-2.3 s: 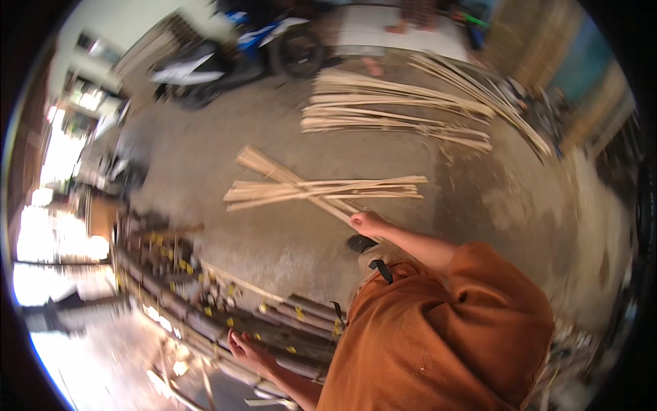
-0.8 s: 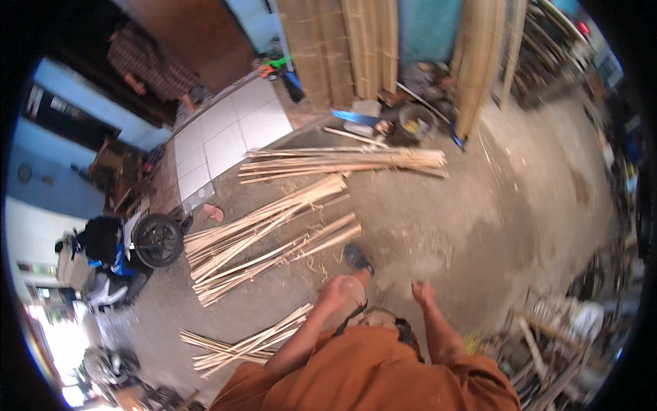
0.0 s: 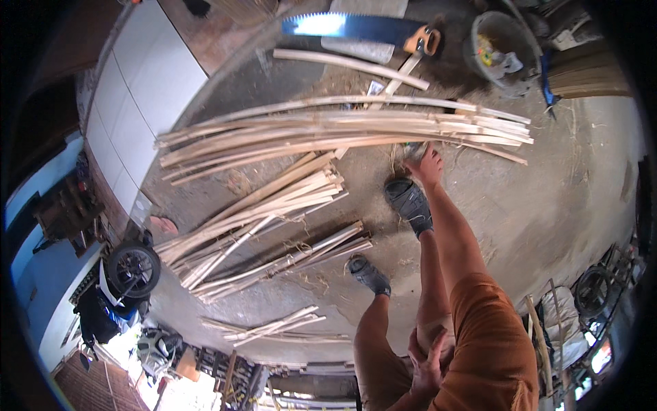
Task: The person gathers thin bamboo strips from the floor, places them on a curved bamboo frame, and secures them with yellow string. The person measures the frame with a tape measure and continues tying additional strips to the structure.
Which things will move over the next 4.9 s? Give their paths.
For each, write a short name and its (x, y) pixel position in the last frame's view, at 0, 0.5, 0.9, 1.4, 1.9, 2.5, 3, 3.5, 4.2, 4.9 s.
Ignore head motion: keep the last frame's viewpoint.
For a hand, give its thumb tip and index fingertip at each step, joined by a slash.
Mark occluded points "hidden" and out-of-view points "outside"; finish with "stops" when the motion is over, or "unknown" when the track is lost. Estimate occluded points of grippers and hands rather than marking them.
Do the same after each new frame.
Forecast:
green and black tape measure: (414, 153) (427, 143) (460, 166) (389, 392) outside outside outside outside outside outside
left hand: (458, 348)/(439, 324) (480, 331)/(457, 312) (491, 324)/(477, 302) outside/(366, 391) outside outside outside outside outside outside
right hand: (405, 159)/(431, 148) (420, 157)/(433, 151) (461, 187)/(464, 162) (394, 402)/(394, 384) outside outside outside outside outside outside

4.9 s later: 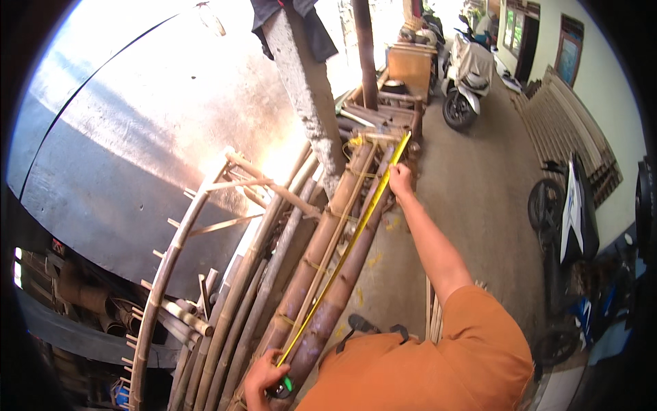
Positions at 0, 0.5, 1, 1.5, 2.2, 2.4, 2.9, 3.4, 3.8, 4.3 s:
green and black tape measure: (279, 385) (287, 358) (292, 346) (289, 345) (275, 401) outside outside outside outside outside
left hand: (290, 370)/(278, 357) (287, 354)/(278, 351) (287, 359)/(277, 358) (289, 349)/(277, 352) (284, 391)/(277, 404) outside outside outside outside outside
right hand: (382, 168)/(384, 176) (365, 169)/(368, 172) (363, 166)/(370, 152) (363, 163)/(369, 151) (370, 163)/(373, 154) (373, 159)/(376, 150) (347, 197)/(344, 187) (258, 389)/(249, 383) outside/(242, 406) outside/(248, 404)

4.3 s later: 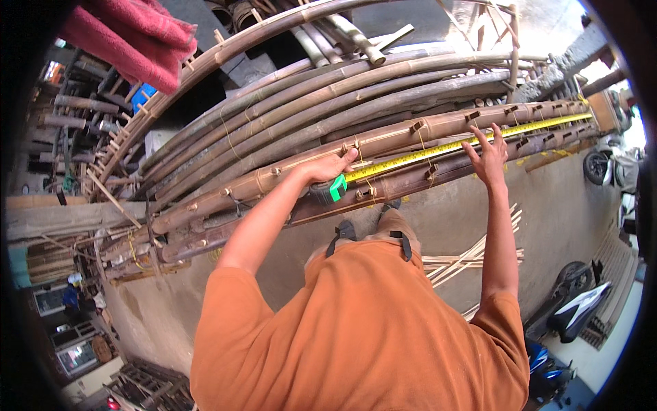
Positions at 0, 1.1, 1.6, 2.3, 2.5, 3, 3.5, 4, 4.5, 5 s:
green and black tape measure: (328, 190) (329, 189) (420, 217) (558, 159) (568, 144) (583, 119) (586, 120) (609, 128) (611, 158) (584, 249)
left hand: (356, 153)/(348, 171) (352, 146)/(342, 163) (415, 170)/(403, 185) (541, 136)/(535, 144) (556, 127)/(551, 132) (580, 115)/(575, 117) (581, 116)/(578, 117) (595, 122)/(592, 121) (583, 140)/(579, 143) (539, 241)/(532, 235)
right hand: (467, 145)/(474, 130) (441, 215)/(441, 212) (456, 188)/(443, 182) (530, 247)/(524, 241) (539, 256)/(536, 249) (559, 223)/(555, 218) (577, 198)/(573, 195) (596, 155)/(593, 153) (586, 138)/(580, 136) (540, 223)/(531, 227)

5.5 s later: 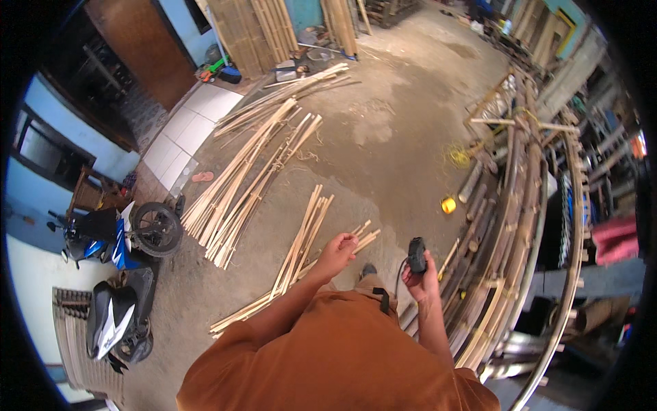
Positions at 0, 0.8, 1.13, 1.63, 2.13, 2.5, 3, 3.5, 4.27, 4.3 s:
green and black tape measure: (417, 256) (383, 67) (342, 44) (295, 50) (275, 53) (275, 53) hidden hidden hidden hidden
left hand: (354, 241)/(355, 241) (345, 81)/(346, 87) (317, 63)/(318, 68) (331, 67)/(320, 75) (332, 54)/(321, 61) (333, 56)/(326, 64) (358, 94)/(359, 102) (391, 115)/(391, 122) (500, 263)/(503, 270) (500, 270)/(502, 276)
right hand: (427, 250)/(416, 253) (404, 100)/(395, 102) (360, 67)/(354, 71) (300, 62)/(305, 65) (296, 72)/(295, 73) (313, 78)/(316, 77) (317, 79)/(320, 80) (301, 134)/(301, 135) (389, 268)/(389, 268) (399, 270)/(399, 269)

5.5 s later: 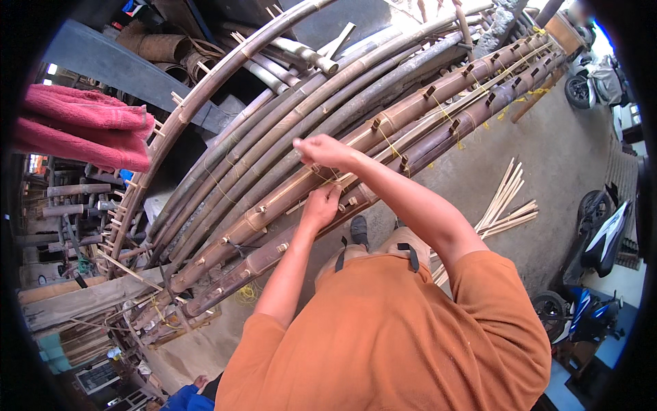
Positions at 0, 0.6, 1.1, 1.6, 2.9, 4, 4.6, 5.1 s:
long thin bamboo strip: hidden hidden hidden hidden (595, 135) (522, 55) (524, 53) (529, 53)
small bundle of yellow string: (311, 164) (205, 135) (434, 212) (448, 189) hidden hidden hidden hidden
left hand: (338, 187)/(339, 188) (301, 130)/(306, 134) (317, 122)/(301, 119) (479, 240)/(475, 231) (516, 177)/(511, 163) (529, 57)/(520, 47) (537, 48)/(533, 47) (537, 50)/(534, 49)
right hand: (300, 144)/(316, 155) (350, 251)/(364, 255) (420, 220)/(412, 228) (452, 229)/(449, 233) (588, 136)/(584, 132) (555, 133)/(551, 134) (559, 91)/(555, 92) (555, 62)/(550, 62)

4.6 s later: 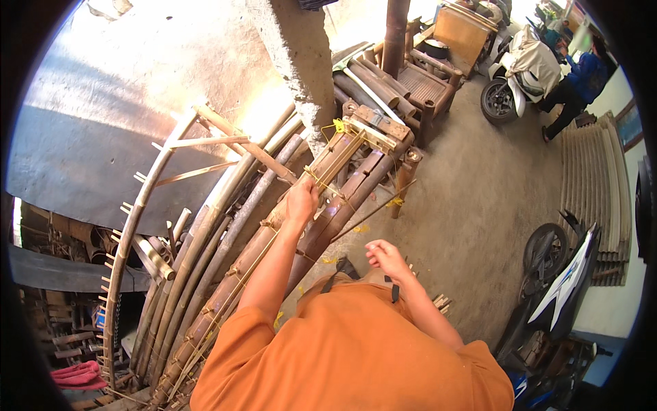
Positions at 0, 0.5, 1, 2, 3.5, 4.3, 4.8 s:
long thin bamboo strip: (275, 236) (277, 238) (260, 257) (255, 268) (254, 265) (266, 249) (259, 262)
small bundle of yellow string: hidden (356, 210) (183, 138) (308, 156) (305, 133) (328, 170) (362, 241)
left hand: (317, 188)/(315, 187) (319, 192)/(315, 191) (321, 188)/(321, 187) (322, 182)/(322, 185) (316, 180)/(316, 181) (309, 179)/(306, 174) (296, 204)/(292, 200)
right hand: (372, 245)/(367, 247) (360, 192)/(348, 200) (302, 161)/(318, 173) (318, 144)/(321, 152) (284, 100)/(281, 105) (349, 181)/(361, 198) (355, 226)/(368, 231)

